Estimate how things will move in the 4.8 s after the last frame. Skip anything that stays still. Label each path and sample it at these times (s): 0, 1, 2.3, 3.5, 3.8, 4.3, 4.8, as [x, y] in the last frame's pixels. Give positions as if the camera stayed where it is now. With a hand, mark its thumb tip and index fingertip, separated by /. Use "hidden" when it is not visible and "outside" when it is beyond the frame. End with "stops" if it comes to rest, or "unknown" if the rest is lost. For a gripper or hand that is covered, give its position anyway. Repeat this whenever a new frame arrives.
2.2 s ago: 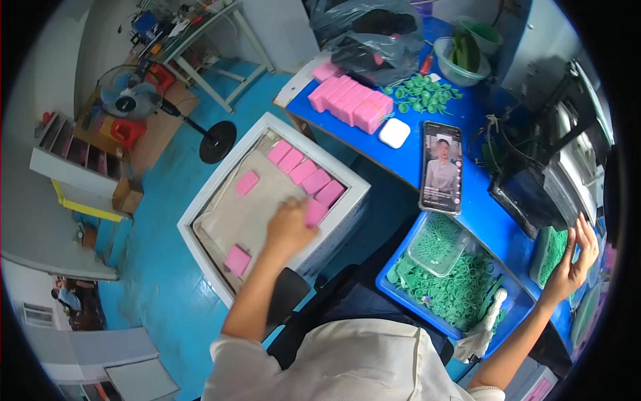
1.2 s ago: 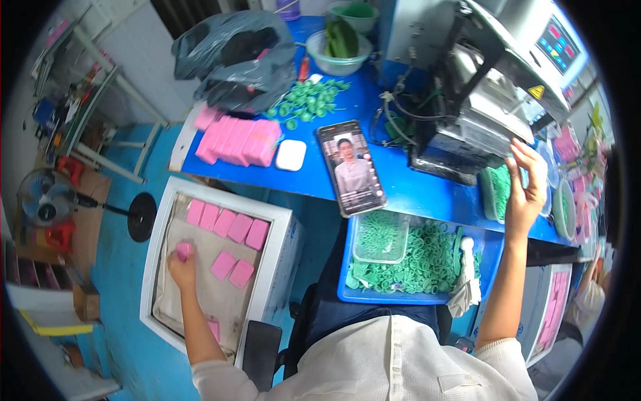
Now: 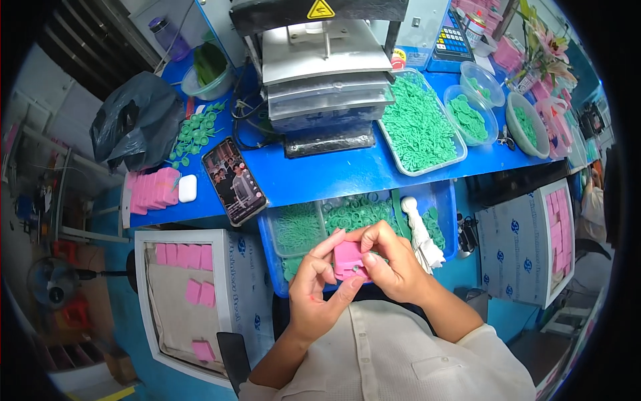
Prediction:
small pink silicone mold: [349, 260] [315, 246] [333, 267] [329, 305] [328, 303] [335, 306] [336, 301]
round green patterned wax piece: hidden [345, 248] [349, 254] [326, 268] [325, 268] [333, 273] [326, 270]
left hand: [358, 278]/[331, 278] [286, 259]/[286, 244] [363, 282]/[333, 260] [339, 274]/[334, 265] [336, 275]/[331, 265] [348, 278]/[343, 270] [344, 276]/[341, 270]
right hand: [360, 259]/[365, 247] [379, 243]/[358, 222] [367, 268]/[368, 257] [355, 274]/[354, 266] [354, 277]/[352, 270] [355, 281]/[363, 279] [366, 263]/[365, 268]

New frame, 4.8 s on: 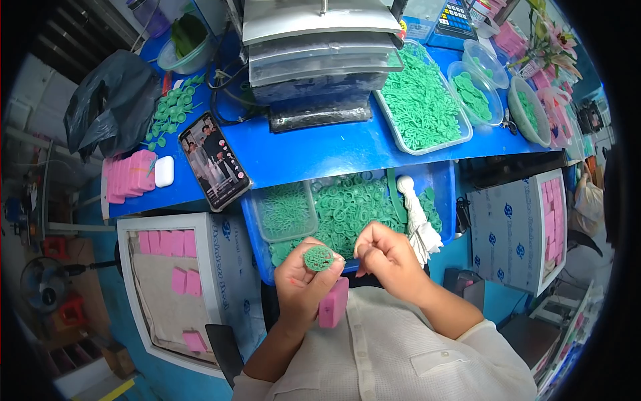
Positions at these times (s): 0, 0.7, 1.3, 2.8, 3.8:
small pink silicone mold: [334, 303] [333, 307] [338, 299] [272, 258] [303, 258]
round green patterned wax piece: [319, 259] [337, 261] [484, 95] hidden hidden
white cloth powder pouch: [417, 219] [417, 219] [417, 219] [417, 219] [336, 249]
left hand: [338, 265]/[335, 258] [351, 272]/[346, 264] [338, 268]/[337, 263] [226, 239]/[272, 229] [260, 234]/[310, 217]
right hand: [361, 250]/[361, 255] [348, 267]/[348, 255] [492, 101]/[491, 101] [339, 294]/[324, 275] [380, 281]/[362, 253]

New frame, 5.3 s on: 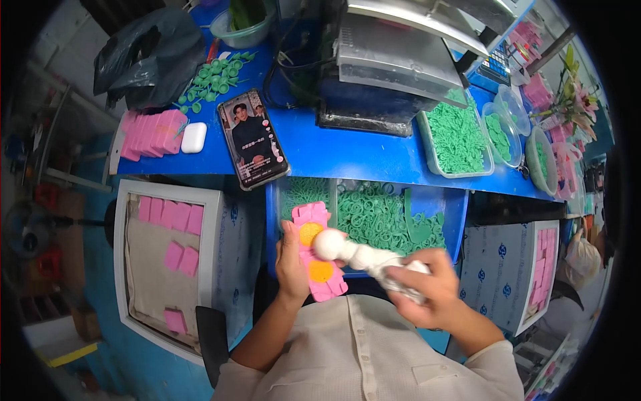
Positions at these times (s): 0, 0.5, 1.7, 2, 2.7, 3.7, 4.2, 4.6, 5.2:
small pink silicone mold: [317, 253] [320, 256] [369, 273] [368, 271] [361, 271] [368, 264] [366, 261] [388, 250] [460, 252]
small pink silicone mold: hidden [395, 20] [395, 20] [395, 20] [395, 20] [395, 20] [395, 20] [395, 20] [404, 31]
white cloth powder pouch: [373, 261] [377, 281] [435, 238] stops
left hand: [279, 222]/[328, 215] [286, 234]/[330, 230] [369, 274]/[363, 260] [364, 273]/[361, 258] [355, 272]/[354, 255] [355, 282]/[349, 260] [349, 273]/[345, 252] [382, 238]/[379, 223] [370, 62]/[402, 89]
right hand: [400, 298]/[397, 274] [419, 314]/[415, 295] [377, 273]/[380, 260] [373, 271]/[379, 258] [382, 252]/[369, 258] [374, 274]/[381, 252] [373, 279]/[372, 251] [375, 283]/[400, 225] [455, 280]/[459, 224]

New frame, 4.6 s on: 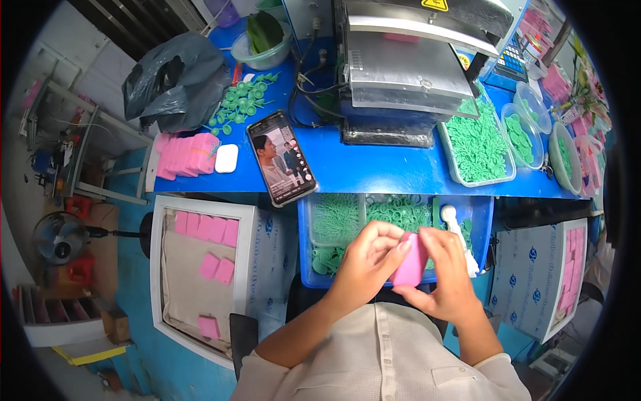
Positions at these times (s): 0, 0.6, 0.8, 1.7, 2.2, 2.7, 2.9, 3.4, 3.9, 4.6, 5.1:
small pink silicone mold: [409, 261] [478, 261] [505, 255] [406, 240] [428, 274] [411, 240] [427, 187] [427, 92] [404, 35] hidden hidden
small pink silicone mold: [401, 37] [408, 50] [411, 55] [402, 160] [402, 160] [402, 160] [402, 160] hidden hidden [247, 254] [189, 259]
clear plastic plate: [408, 75] [407, 77] [415, 113] [385, 263] [375, 290] [396, 270] [413, 233] [418, 150] [409, 68] [406, 83] [406, 83]
left hand: [405, 249]/[402, 235] [380, 85]/[414, 106] [394, 143]/[420, 158] [369, 318]/[380, 290] [366, 336]/[376, 322] [377, 336]/[390, 301] [388, 323]/[402, 273] [419, 237]/[429, 180] [433, 182]/[389, 151] [253, 270]/[238, 242] [196, 267]/[187, 253]
right hand: [399, 292]/[421, 236] [473, 288]/[480, 233] [513, 286]/[506, 229] [397, 276]/[415, 211] [409, 311]/[429, 262] [404, 294]/[434, 206] [449, 329]/[475, 230] [468, 248]/[478, 186] [461, 112]/[455, 94] [471, 109]/[464, 91] [477, 103]/[469, 83]

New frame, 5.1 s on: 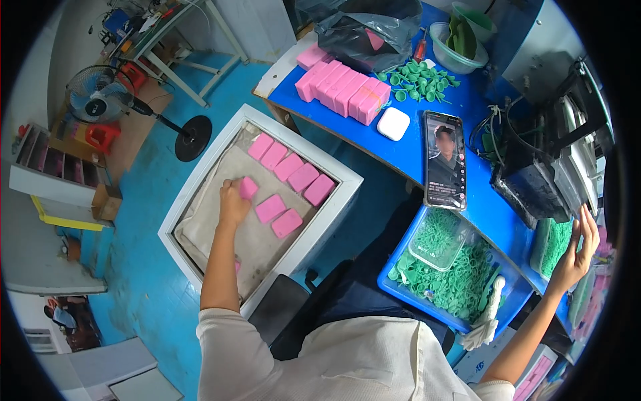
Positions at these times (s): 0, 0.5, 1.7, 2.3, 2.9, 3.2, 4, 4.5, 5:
large pink silicone mold: [236, 266] [236, 266] [414, 293] [423, 291] [421, 267] [430, 280] [432, 306] [421, 306] [399, 305]
small pink silicone mold: [247, 187] [259, 195] stops
left hand: [246, 198]/[244, 179] [242, 225]/[230, 204] [451, 330]/[480, 272] [464, 336]/[488, 270] [456, 260]/[471, 244] [470, 300]/[483, 270] [467, 341]/[484, 286] [460, 338]/[478, 293] [454, 315]/[451, 300]
right hand: [578, 225]/[582, 210] [578, 222]/[582, 207] [470, 308]/[464, 311] [496, 300]/[475, 283] [472, 317]/[487, 282] [479, 334]/[497, 298] [491, 336]/[501, 300] [480, 323]/[495, 307] [490, 308]/[490, 304]

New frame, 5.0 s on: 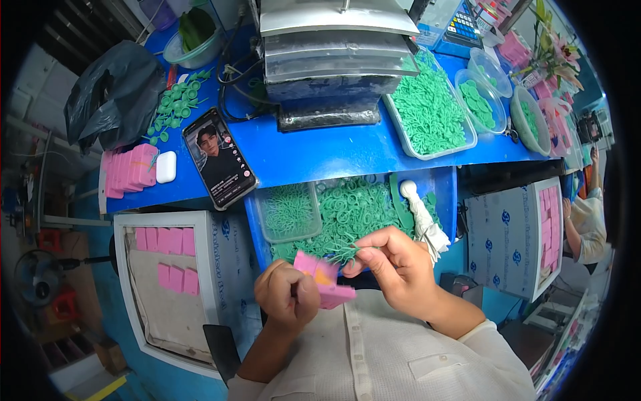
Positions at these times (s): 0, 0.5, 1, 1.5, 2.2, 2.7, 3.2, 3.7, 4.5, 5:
large pink silicone mold: [322, 281] [339, 323] [342, 317] [355, 303] [336, 309] [316, 312] [303, 294] [333, 284] [341, 271] [326, 258]
green branched wax piece: [342, 252] [335, 267] [325, 271] [343, 269] [321, 270] [316, 264] hidden hidden hidden hidden
left hand: [328, 280]/[312, 270] [336, 282]/[334, 264] [332, 272]/[330, 268] [349, 269]/[343, 265] [328, 271]/[324, 266] [307, 278]/[294, 255] [276, 291]/[268, 288] [351, 295]/[330, 246] [289, 253]/[335, 225] [286, 239]/[330, 216]
right hand: [362, 251]/[359, 247] [351, 273]/[350, 257] [358, 275]/[356, 263] [362, 264]/[365, 261] [340, 262]/[342, 272] [333, 264]/[340, 263] [314, 295]/[326, 307] [331, 276]/[319, 253] [398, 227]/[415, 206] [409, 246]/[430, 220]

